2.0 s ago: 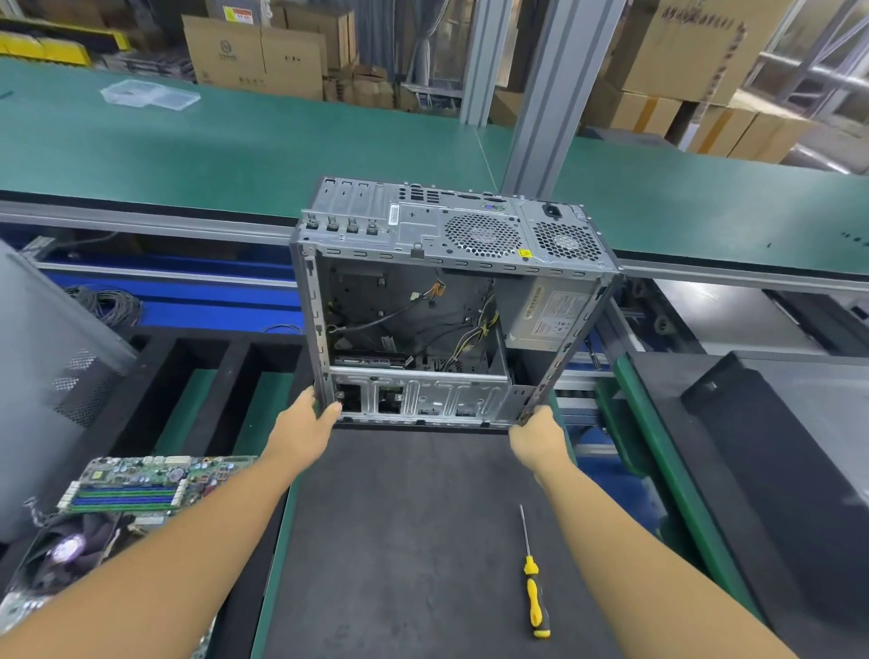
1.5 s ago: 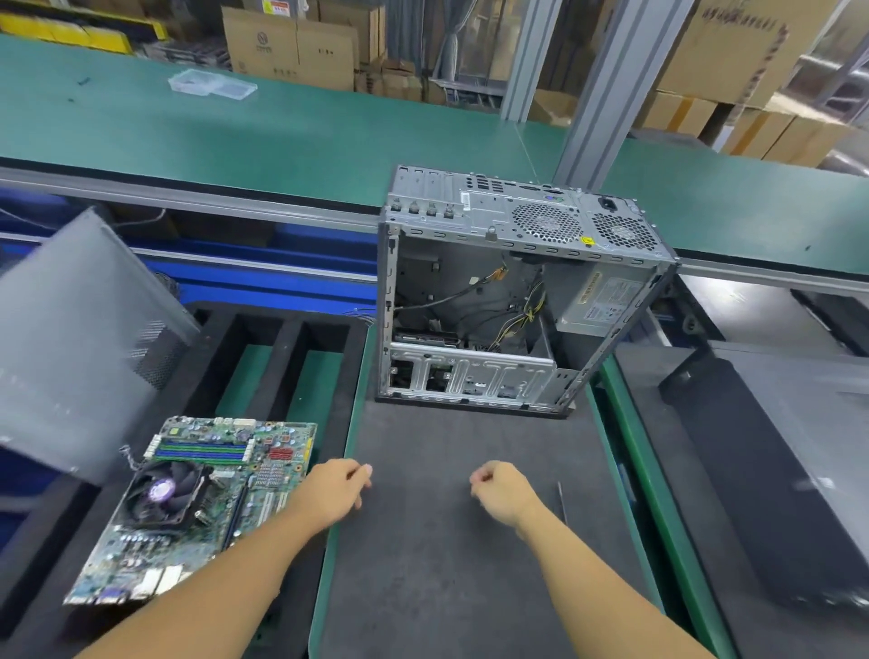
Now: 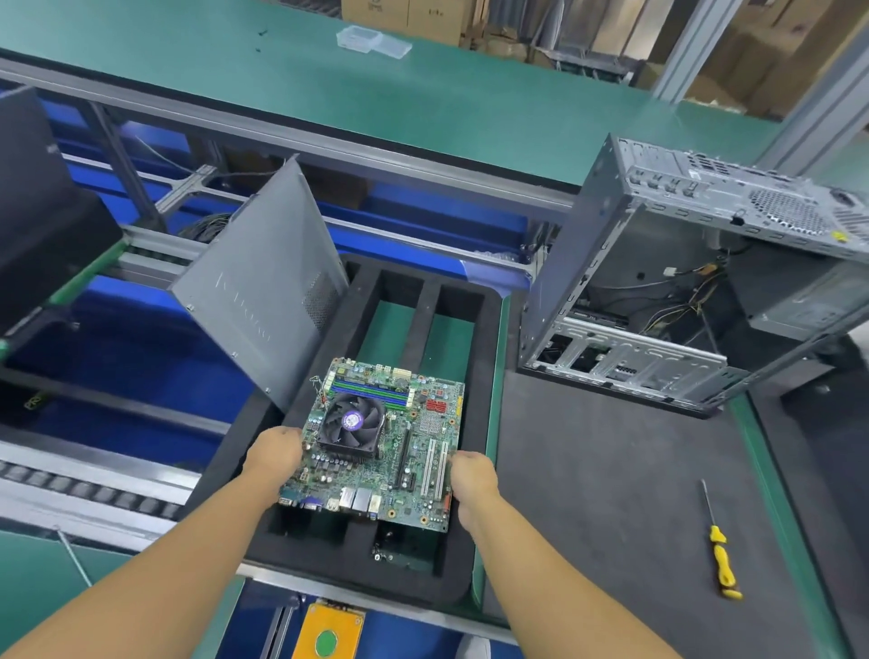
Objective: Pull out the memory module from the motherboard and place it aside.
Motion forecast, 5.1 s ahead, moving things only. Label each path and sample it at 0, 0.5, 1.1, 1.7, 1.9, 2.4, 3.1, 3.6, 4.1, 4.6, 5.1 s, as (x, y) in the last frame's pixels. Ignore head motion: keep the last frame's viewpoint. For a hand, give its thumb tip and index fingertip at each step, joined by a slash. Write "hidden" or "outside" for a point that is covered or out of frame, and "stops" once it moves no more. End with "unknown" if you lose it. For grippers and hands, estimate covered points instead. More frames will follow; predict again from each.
green motherboard with fan: (380, 443) (401, 452) (563, 473) (604, 500) stops
green memory module: (369, 391) (369, 391) (369, 391) (369, 391) (369, 391) (369, 391) (369, 391) (369, 391) (369, 391) (369, 391) (566, 437)
left hand: (286, 442)/(304, 441) (315, 462)/(317, 454) (479, 461)/(479, 451) (522, 487)/(522, 479) (523, 491)/(522, 486) (537, 420)/(538, 425) (546, 415)/(537, 425) (545, 413)/(539, 421) (541, 421)/(538, 428) stops
right hand: (457, 467)/(455, 460) (485, 479)/(477, 453) (653, 523)/(645, 497) (703, 544)/(689, 519) (687, 524)/(681, 516) (661, 455)/(651, 463) (626, 440)/(630, 458) (633, 447)/(631, 459) (642, 450)/(630, 450) (639, 451)/(632, 456) (585, 427)/(583, 426)

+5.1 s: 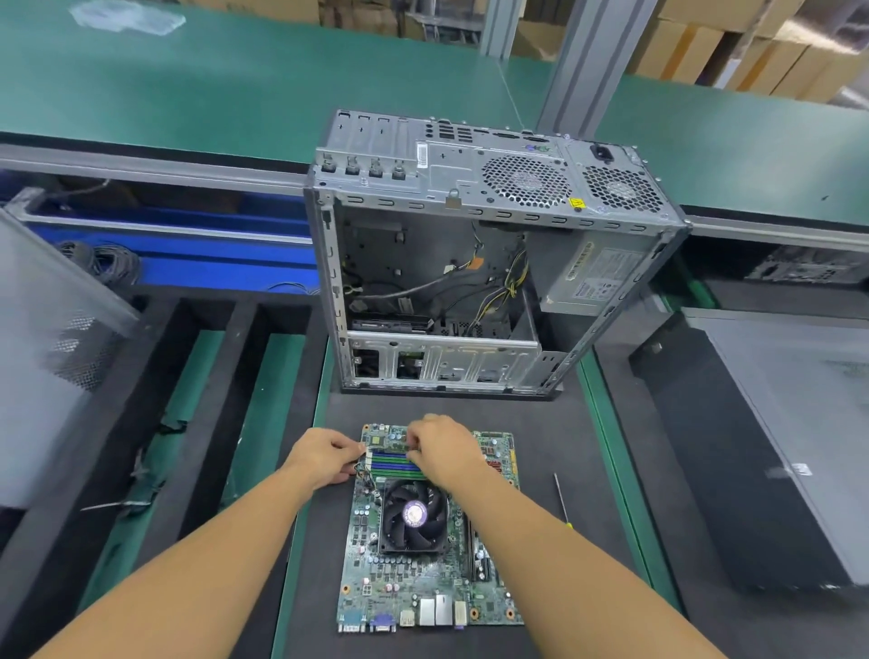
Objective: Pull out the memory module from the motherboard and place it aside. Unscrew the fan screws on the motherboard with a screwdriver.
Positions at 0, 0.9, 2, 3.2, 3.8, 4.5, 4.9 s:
green memory module: (401, 457) (337, 439) (288, 485) stops
yellow and black screwdriver: (563, 508) (563, 508) (563, 508) (568, 533) (518, 467) (480, 483) (480, 489)
left hand: (362, 445)/(360, 454) (288, 461)/(298, 462) (269, 478)/(283, 470) (468, 577)/(459, 461) (470, 536)/(449, 462) (462, 526)/(439, 466) (458, 512)/(444, 478)
right hand: (411, 445)/(412, 443) (339, 434)/(340, 437) (300, 459)/(309, 473) (575, 556)/(576, 551) (509, 437)/(528, 453) (476, 450)/(498, 464) (475, 455)/(498, 469)

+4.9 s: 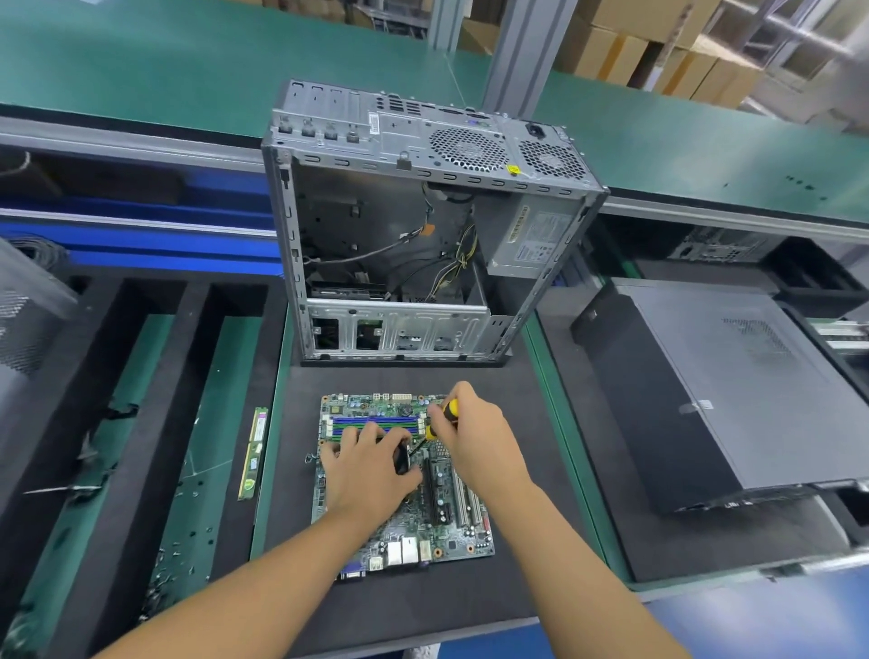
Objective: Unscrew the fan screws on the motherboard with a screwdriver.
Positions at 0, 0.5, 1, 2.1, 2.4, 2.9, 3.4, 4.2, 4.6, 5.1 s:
yellow and black screwdriver: (436, 427) (439, 422) (421, 414) (409, 428) (408, 417) (410, 419) (412, 410) (415, 418) (416, 425) (422, 427)
left hand: (418, 463)/(404, 436) (417, 465)/(405, 441) (424, 457)/(414, 431) (421, 434)/(421, 425) (421, 432)/(423, 434) (426, 436)/(415, 441) (428, 433)/(411, 437) (426, 438)/(405, 441) (425, 437)/(412, 436) (433, 448)/(418, 434)
right hand: (432, 403)/(452, 414) (436, 398)/(455, 412) (409, 402)/(432, 399) (419, 398)/(420, 399) (419, 397)/(425, 380) (403, 402)/(432, 394) (406, 396)/(435, 380) (426, 392)/(424, 399) (411, 392)/(426, 395) (428, 406)/(426, 401)

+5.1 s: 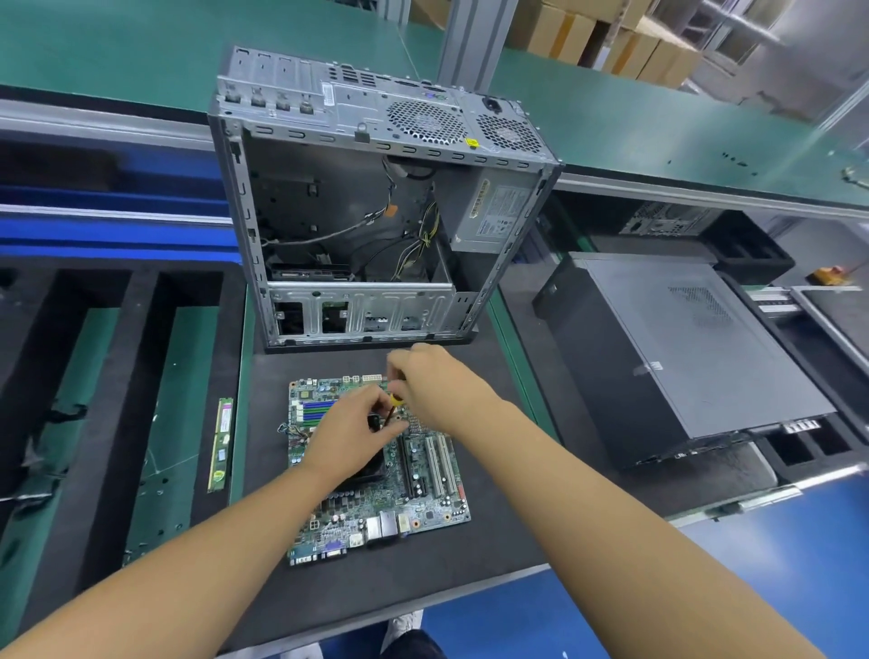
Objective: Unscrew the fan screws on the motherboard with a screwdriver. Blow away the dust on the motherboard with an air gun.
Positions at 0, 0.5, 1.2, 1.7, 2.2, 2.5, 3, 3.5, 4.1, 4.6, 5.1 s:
yellow and black screwdriver: (395, 401) (466, 385) (467, 403) stops
blue air gun with hose: hidden hidden hidden outside outside outside outside outside (73, 484) (370, 387) (403, 380)
left hand: (406, 424)/(390, 412) (387, 427)/(385, 423) (346, 405)/(358, 402) outside/(18, 613) outside outside outside outside outside (306, 464)/(319, 462) (382, 449)/(363, 411)
right hand: (399, 382)/(396, 378) (469, 380)/(489, 380) (419, 398)/(425, 411) (6, 607)/(1, 642) outside outside outside outside outside (340, 334)/(341, 377) (385, 341)/(390, 372)

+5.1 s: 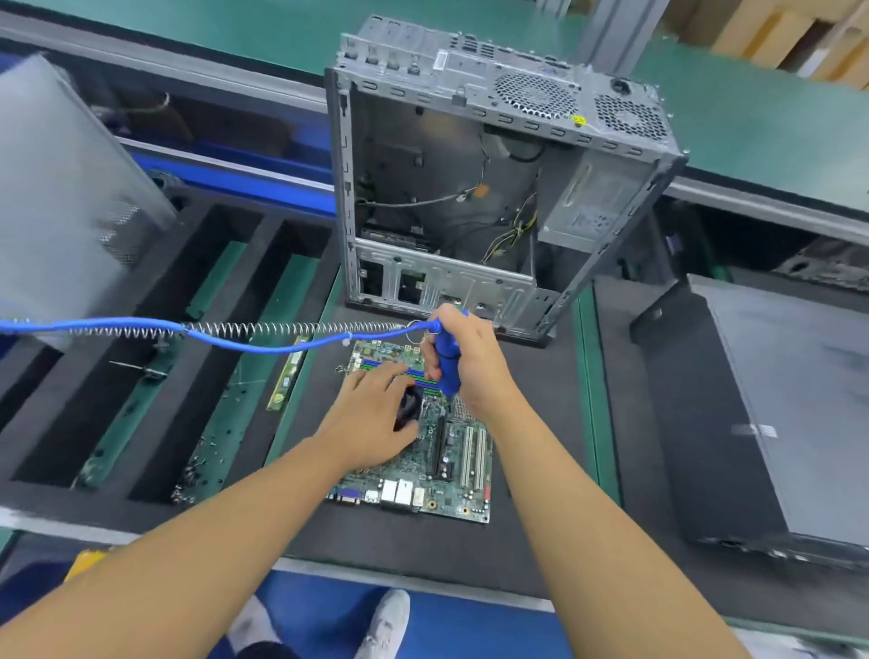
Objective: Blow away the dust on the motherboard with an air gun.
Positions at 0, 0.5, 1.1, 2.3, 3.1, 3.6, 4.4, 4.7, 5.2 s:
blue air gun with hose: (448, 356) (438, 353) (442, 356) (436, 363) (431, 364) (431, 365) (437, 366) (435, 367) (427, 366)
left hand: (417, 421)/(412, 380) (427, 423)/(409, 393) (422, 421)/(405, 399) stops
right hand: (437, 309)/(436, 343) (437, 308)/(421, 333) (445, 316)/(426, 341) (431, 327)/(421, 345) (422, 330)/(417, 353) (425, 333)/(418, 353) (431, 330)/(424, 350) (427, 337)/(421, 356) (418, 329)/(413, 354)

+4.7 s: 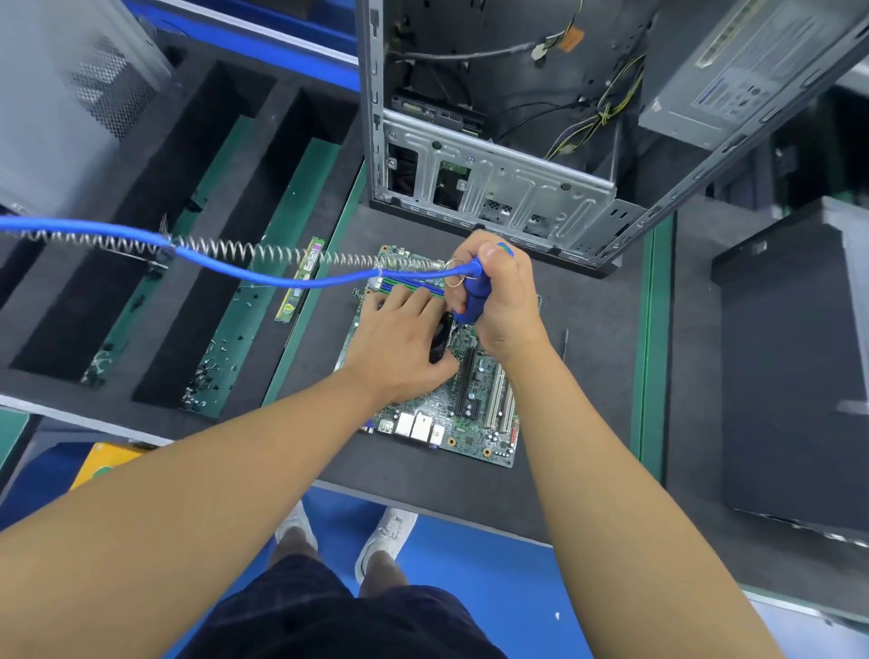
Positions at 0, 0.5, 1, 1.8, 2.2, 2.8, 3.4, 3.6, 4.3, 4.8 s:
blue air gun with hose: (474, 292) (462, 290) (464, 295) (461, 296) (381, 238) (376, 240) (378, 252) (372, 256) (361, 265) (366, 266)
left hand: (446, 350)/(434, 325) (447, 349)/(432, 328) (447, 350)/(433, 328) (449, 352)/(433, 332) (345, 324)/(360, 292) (359, 325)/(344, 345) (371, 325)/(380, 310) (378, 319)/(383, 309) (376, 317)/(380, 314) (373, 315)/(382, 306)
right hand: (468, 252)/(458, 276) (458, 241)/(447, 272) (460, 258)/(455, 282) (453, 254)/(448, 283) (373, 178)/(365, 210) (381, 186)/(360, 211) (379, 202)/(359, 230) (371, 212)/(355, 242) (359, 229)/(344, 249) (363, 228)/(350, 246)

